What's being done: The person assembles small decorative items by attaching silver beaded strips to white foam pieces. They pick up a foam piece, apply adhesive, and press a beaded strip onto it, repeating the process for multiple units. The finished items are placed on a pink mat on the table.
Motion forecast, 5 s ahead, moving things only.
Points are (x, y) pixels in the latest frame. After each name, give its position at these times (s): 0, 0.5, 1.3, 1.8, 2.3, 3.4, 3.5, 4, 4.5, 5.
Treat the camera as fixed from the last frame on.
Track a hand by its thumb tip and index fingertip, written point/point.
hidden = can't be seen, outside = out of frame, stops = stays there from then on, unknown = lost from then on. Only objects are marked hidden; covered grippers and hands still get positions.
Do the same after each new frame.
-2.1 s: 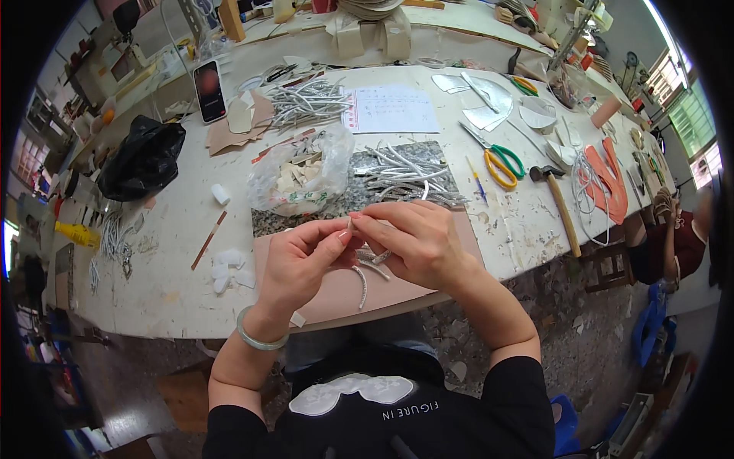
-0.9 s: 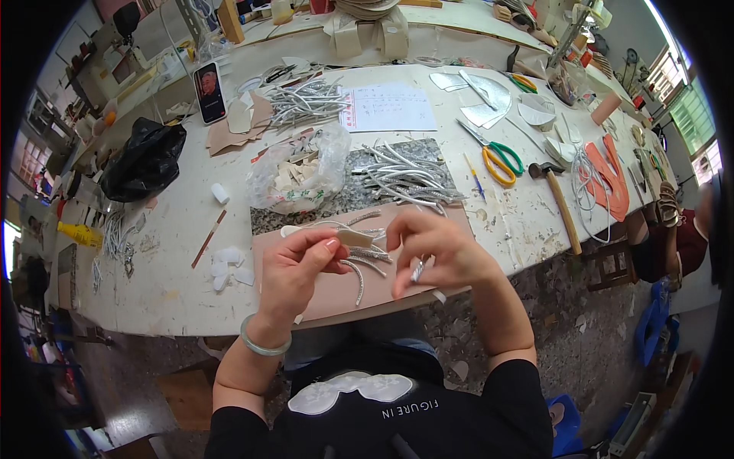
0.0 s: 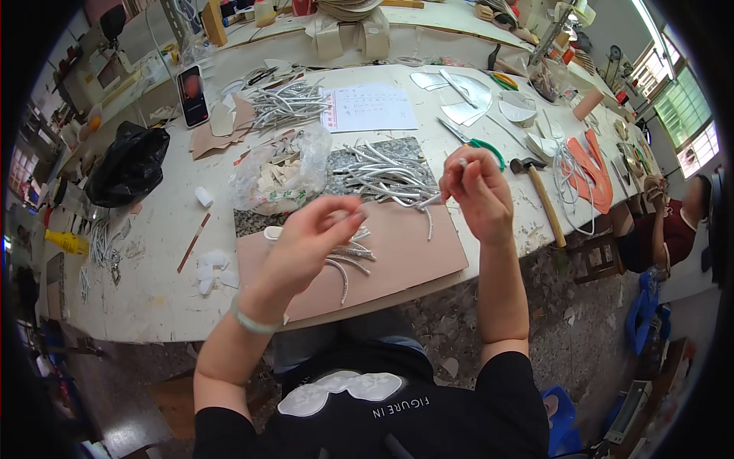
silver beaded strip: (461, 168) (492, 210) (401, 259) (396, 258) (389, 261) (375, 282) (361, 286) (353, 293) (354, 287) (353, 286)
beige rounded tab: (358, 211) (403, 184) (371, 256) (364, 257) (350, 265) (322, 290) (313, 294) (309, 308) (308, 300) (307, 297)
white foam piece: hidden hidden hidden hidden hidden (218, 282) (226, 280) (303, 296) (307, 293) (299, 295)
left hand: (361, 219)/(363, 210) (403, 187)/(403, 186) (363, 262)/(371, 248) (357, 261)/(365, 247) (355, 266)/(353, 239) (228, 281)/(221, 272) (229, 283)/(225, 273) (278, 282)/(309, 273) (288, 288)/(311, 275) (301, 298)/(309, 276)
right hand: (480, 164)/(452, 165) (505, 202)/(491, 193) (400, 264)/(394, 252) (390, 265)/(384, 254) (376, 275)/(374, 261) (343, 300)/(328, 282) (341, 296)/(319, 281) (339, 301)/(325, 291) (335, 296)/(323, 283) (333, 294)/(322, 282)

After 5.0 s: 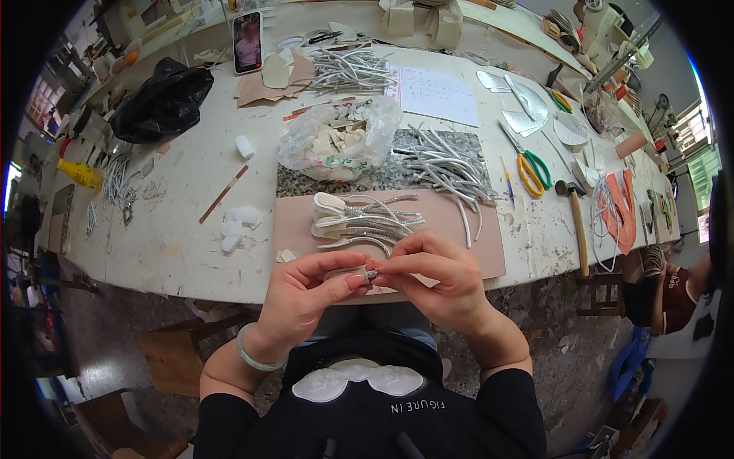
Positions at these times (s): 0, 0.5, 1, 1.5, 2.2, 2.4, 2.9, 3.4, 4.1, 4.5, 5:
silver beaded strip: (407, 274) (390, 267) (381, 210) (378, 213) (378, 213) (378, 213) hidden hidden hidden hidden hidden
beige rounded tab: (353, 277) (335, 274) (329, 213) stops
white foam piece: (344, 273) (331, 273) (324, 214) (324, 215) (324, 215) (324, 215) hidden hidden hidden hidden hidden
silver beaded strip: hidden hidden hidden hidden (467, 168) (458, 162) (472, 158) (465, 235) (472, 257) (456, 302) (466, 261)
beige rounded tab: (294, 262) (294, 262) (294, 262) (294, 262) (274, 239) (287, 222) (392, 179) (429, 218) (419, 261) (411, 282) (385, 272)
left hand: (350, 278)/(361, 256) (333, 270)/(344, 252) (250, 231)/(246, 215) (283, 257)/(281, 239) (269, 242)/(267, 237) (270, 223)/(276, 217) (371, 175)/(378, 169) (415, 224)/(424, 219) (400, 261)/(404, 255) (395, 280)/(402, 278) (371, 279)/(380, 256)
right hand: (385, 279)/(381, 265) (384, 275)/(382, 258) (373, 210)/(378, 201) (434, 177)/(439, 164) (461, 167)/(463, 155) (448, 164)/(454, 155) (473, 166)/(474, 158) (446, 235)/(452, 216) (458, 265)/(450, 254) (429, 293)/(433, 282) (430, 274)/(437, 234)

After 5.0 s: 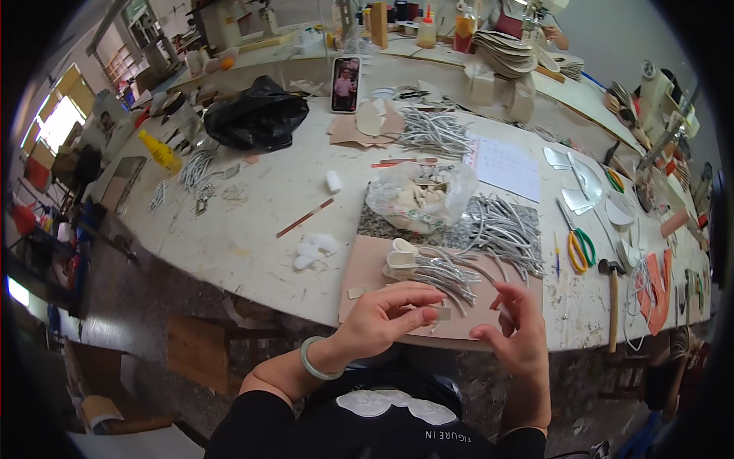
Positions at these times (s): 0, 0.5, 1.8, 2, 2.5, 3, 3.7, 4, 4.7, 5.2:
silver beaded strip: (508, 316) (469, 320) (462, 330) (462, 329) (460, 339) (458, 350) (452, 336) (443, 329) (448, 318) (448, 319)
beige rounded tab: (442, 312) (438, 318) (432, 326) (432, 325) (427, 331) (416, 350) (413, 338) (404, 332) (399, 315) (401, 317)
white foam piece: hidden hidden hidden hidden hidden hidden (309, 235) (389, 294) (402, 311) (403, 313)
white foam piece: hidden hidden hidden hidden hidden hidden hidden (402, 273) (421, 297) (421, 296)
left hand: (428, 316)/(440, 299) (429, 322)/(436, 309) (427, 321)/(428, 312) (426, 321)/(428, 311) (419, 338)/(423, 329) (312, 256)/(311, 237) (310, 239)/(313, 232) (376, 295)/(384, 273) (386, 305)/(405, 301) (391, 311)/(402, 302)
right hand: (476, 323)/(489, 289) (463, 323)/(465, 308) (453, 331)/(460, 318) (453, 330)/(459, 318) (433, 342)/(441, 318) (434, 353)/(440, 335) (426, 344)/(419, 329) (427, 334)/(421, 308) (428, 320)/(439, 306) (425, 322)/(437, 309)

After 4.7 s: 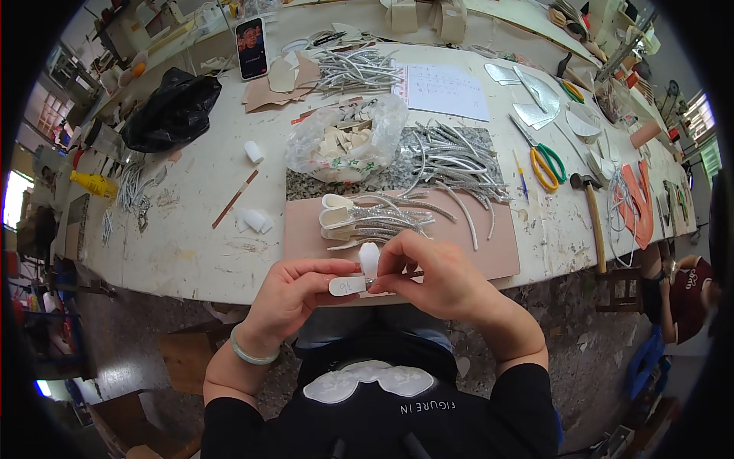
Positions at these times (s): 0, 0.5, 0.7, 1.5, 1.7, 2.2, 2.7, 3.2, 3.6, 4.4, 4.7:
silver beaded strip: (406, 275) (406, 276) (405, 277) (400, 277) (400, 276) (388, 279) (389, 286) (418, 227) (405, 221) (385, 210) (385, 210)
beige rounded tab: (346, 286) (348, 288) (348, 287) (347, 283) (344, 281) (329, 293) (346, 284) hidden hidden (337, 203) (337, 203)
white foam piece: (347, 281) (348, 283) (348, 282) (343, 279) (340, 278) (325, 291) hidden hidden hidden (331, 202) (331, 202)
white foam piece: (369, 257) (368, 257) (367, 255) (362, 250) (363, 247) (344, 268) (336, 269) (303, 263) (257, 233) (332, 252) (338, 259)
left hand: (330, 276)/(353, 266) (337, 283)/(350, 268) (344, 289)/(351, 268) (345, 281)/(352, 267) (341, 277)/(351, 261) (331, 272)/(357, 252) (332, 272)/(340, 247) (301, 267)/(302, 249) (254, 237)/(255, 220) (304, 281)/(309, 261) (257, 246)/(258, 235)
right hand: (381, 285)/(388, 267) (378, 287)/(387, 270) (376, 285)/(388, 269) (375, 283)/(384, 267) (373, 283)/(384, 267) (360, 299)/(342, 266) (350, 305)/(335, 258) (411, 243)/(408, 212) (345, 222)/(337, 195) (360, 271)/(339, 240) (372, 282)/(353, 262)

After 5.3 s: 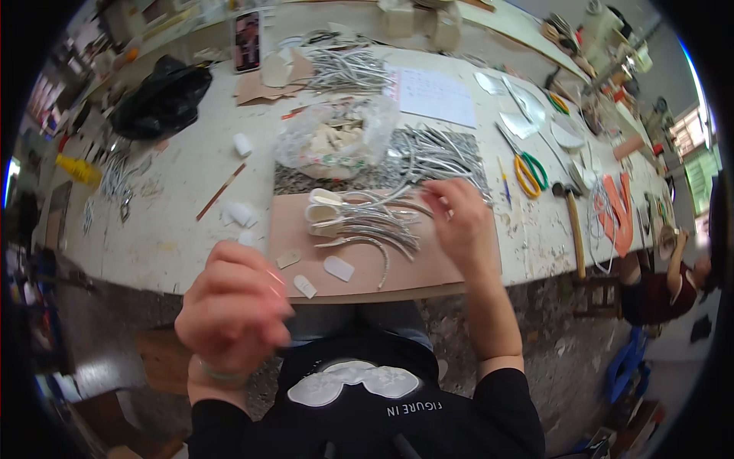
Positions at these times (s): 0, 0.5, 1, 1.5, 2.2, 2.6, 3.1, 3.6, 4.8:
silver beaded strip: hidden (454, 186) (363, 272) (365, 267) (380, 267) (347, 276) (365, 261) (378, 276) (453, 320)
beige rounded tab: (288, 259) (288, 259) (288, 259) (288, 259) (288, 259) (288, 259) (298, 252) (323, 257) (345, 269)
left hand: (294, 328)/(282, 309) outside (324, 271)/(322, 242) (236, 222)/(233, 209) (287, 212)/(286, 200) (286, 202)/(283, 191) (307, 258)/(292, 246) (311, 260)/(318, 249) (322, 277)/(334, 270)
right hand: (428, 202)/(430, 192) (458, 186)/(458, 177) (361, 278)/(360, 258) (356, 271)/(357, 249) (378, 272)/(371, 251) (352, 279)/(346, 260) (367, 262)/(362, 247) (346, 269)/(335, 250) (412, 312)/(421, 310)

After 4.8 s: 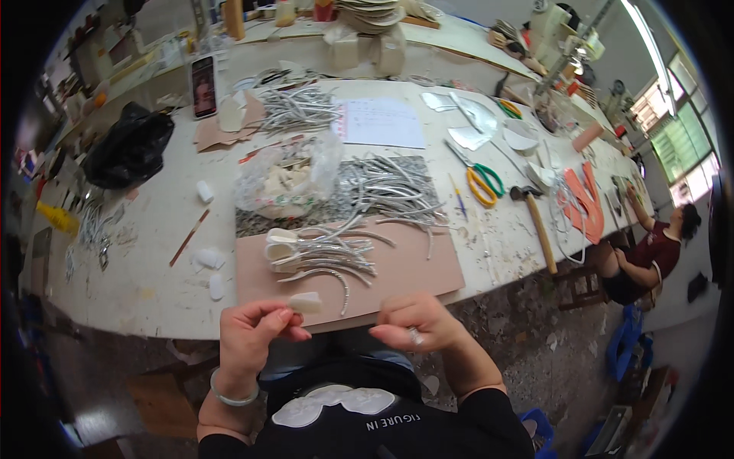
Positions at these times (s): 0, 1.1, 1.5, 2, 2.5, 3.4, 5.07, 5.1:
white foam piece: (302, 298) (302, 298) (302, 298) (302, 298) (302, 298) (302, 298) (317, 328) (317, 328)
silver beaded strip: (414, 336) (339, 308) (341, 319) (341, 323) (340, 321) (373, 345) (361, 322) (361, 322)
beige rounded tab: (304, 302) (315, 322) (311, 326) (310, 326) (309, 324) (327, 365) (321, 331) (321, 331)
left hand: (285, 311)/(295, 304) (309, 326)/(314, 306) (309, 333)/(315, 308) (310, 333)/(314, 298) (308, 328)/(314, 296) (288, 317)/(285, 291) (318, 332)/(327, 315) (317, 332)/(327, 315)
right hand: (374, 334)/(382, 331) (351, 316)/(337, 300) (345, 323)/(334, 315) (343, 325)/(332, 319) (340, 325)/(331, 318) (345, 367)/(351, 358) (349, 329)/(344, 320) (349, 329)/(344, 320)

